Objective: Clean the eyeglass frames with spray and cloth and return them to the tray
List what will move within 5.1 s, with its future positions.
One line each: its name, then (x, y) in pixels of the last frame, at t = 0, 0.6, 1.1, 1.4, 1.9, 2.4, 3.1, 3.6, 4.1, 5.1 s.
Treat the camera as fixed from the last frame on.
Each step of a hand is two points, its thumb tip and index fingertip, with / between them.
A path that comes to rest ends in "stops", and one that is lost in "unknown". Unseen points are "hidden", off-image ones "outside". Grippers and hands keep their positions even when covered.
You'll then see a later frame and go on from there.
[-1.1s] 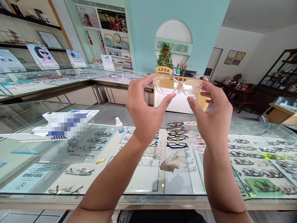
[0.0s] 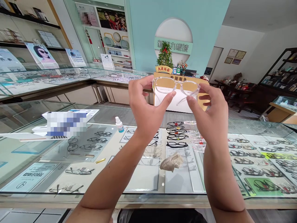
clear-framed eyeglasses: (177, 85) (176, 86) (179, 85) (179, 88) (175, 121) (172, 120) (171, 121) (172, 122) (175, 126) (193, 111)
left hand: (175, 94)/(154, 79) (173, 93)/(153, 80) (174, 94)/(156, 80) (174, 96)/(160, 82) (172, 122)/(159, 113) (169, 127)/(160, 115) (168, 126)/(161, 116) (168, 126)/(162, 115) (173, 131)/(171, 118) (171, 132)/(169, 119)
right hand: (190, 99)/(196, 84) (189, 98)/(195, 86) (191, 98)/(200, 80) (194, 97)/(200, 82) (191, 121)/(190, 113) (187, 120)/(181, 116) (184, 120)/(181, 119) (185, 120)/(182, 118) (177, 127)/(176, 128) (195, 118)/(194, 118)

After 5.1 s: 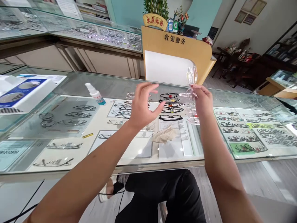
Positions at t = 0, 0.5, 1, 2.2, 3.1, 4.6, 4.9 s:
clear-framed eyeglasses: (192, 77) (195, 95) (191, 97) hidden hidden hidden hidden
clear pinkish eyeglasses: hidden hidden hidden (189, 91) (181, 87) (168, 98) (167, 98)
left hand: (162, 103)/(158, 86) (159, 101)/(157, 89) (158, 101)/(156, 90) (151, 101)/(153, 102) (150, 101)/(152, 103) (160, 104)/(159, 107) (161, 104)/(159, 107)
right hand: (192, 87)/(191, 88) (199, 90)/(196, 93) (196, 92)/(195, 96) (200, 79)/(197, 82) (195, 73)/(192, 76) (184, 88)/(183, 100) (183, 87)/(182, 100)

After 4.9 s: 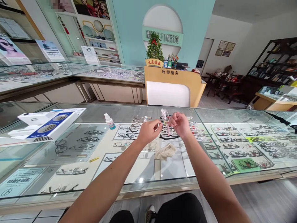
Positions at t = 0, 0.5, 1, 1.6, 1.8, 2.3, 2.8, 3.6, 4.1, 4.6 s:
clear pinkish eyeglasses: (166, 120) (165, 118) (165, 120) (163, 134) (165, 139) (181, 145) (196, 151) (187, 158) (182, 157) (184, 194)
left hand: (161, 125)/(160, 128) (165, 125)/(164, 124) (167, 126)/(164, 125) (167, 141)/(163, 139) (170, 147)/(163, 146) (163, 163)/(159, 161) outside outside outside outside
right hand: (176, 111)/(177, 120) (176, 112)/(177, 122) (176, 113)/(177, 124) (170, 141)/(170, 141) (170, 148)/(170, 147) (185, 149)/(183, 146) (201, 156)/(197, 154) (193, 165)/(189, 164) (188, 167)/(186, 164) (197, 218)/(196, 202)

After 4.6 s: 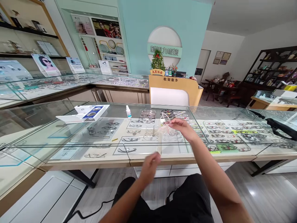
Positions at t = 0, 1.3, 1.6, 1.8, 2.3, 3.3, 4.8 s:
clear pinkish eyeglasses: (165, 121) (179, 130) (184, 126) (187, 123) (170, 98) (163, 104) (164, 103)
small white spray bottle: (129, 112) (126, 110) (126, 110) (127, 110) (150, 107) (151, 111) (153, 109)
left hand: (160, 154)/(158, 164) (130, 108)/(128, 105) (134, 106)/(130, 105) (133, 105)/(131, 108) (147, 96)/(151, 107) (150, 100)/(153, 110) (152, 102)/(154, 109)
right hand: (169, 125)/(170, 127) (176, 125)/(177, 128) (183, 119)/(183, 122) (189, 116)/(188, 118) (166, 100)/(168, 102) (161, 106)/(162, 108) (164, 104)/(165, 106)

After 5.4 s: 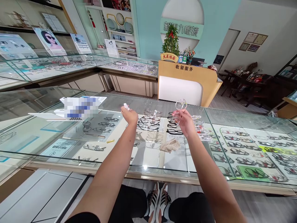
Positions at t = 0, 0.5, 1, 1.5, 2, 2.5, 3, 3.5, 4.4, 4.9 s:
clear pinkish eyeglasses: (179, 110) (185, 108) (185, 108) (180, 109) (172, 113) (170, 114) (168, 114) (168, 116) stops
beige cleaning cloth: (170, 146) (170, 146) (171, 141) (164, 113) (162, 114) (166, 111) (165, 112) (167, 112) (167, 112) (165, 113)
left hand: (131, 110)/(129, 106) (151, 107)/(149, 105) (174, 140)/(167, 138) (166, 115)/(165, 110) (165, 111)/(161, 111) (164, 110)/(164, 115) (167, 112)/(164, 109) (168, 113)/(169, 113) (169, 116)/(171, 112) (164, 108)/(165, 114)
right hand: (179, 111)/(181, 113) (185, 109)/(186, 111) (185, 109)/(186, 111) (180, 110)/(182, 113) (173, 115)/(174, 117) (170, 117)/(172, 120) (169, 119)/(170, 121) (168, 119)/(168, 121) (169, 118)/(168, 120) (166, 120)/(165, 122)

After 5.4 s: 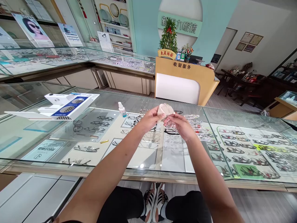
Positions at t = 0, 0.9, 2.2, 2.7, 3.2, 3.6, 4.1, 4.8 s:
clear pinkish eyeglasses: (167, 118) (166, 118) (176, 109) (175, 110) (173, 111) stops
beige cleaning cloth: (164, 113) (165, 112) (169, 120) (170, 120) (169, 122) (169, 123) (169, 123) (169, 121)
right hand: (169, 117)/(167, 120) (167, 119)/(166, 121) (179, 110)/(178, 113) (177, 110)/(177, 114) (174, 112)/(173, 115) (172, 114)/(172, 116) (172, 115)/(172, 117) (174, 112)/(173, 115)

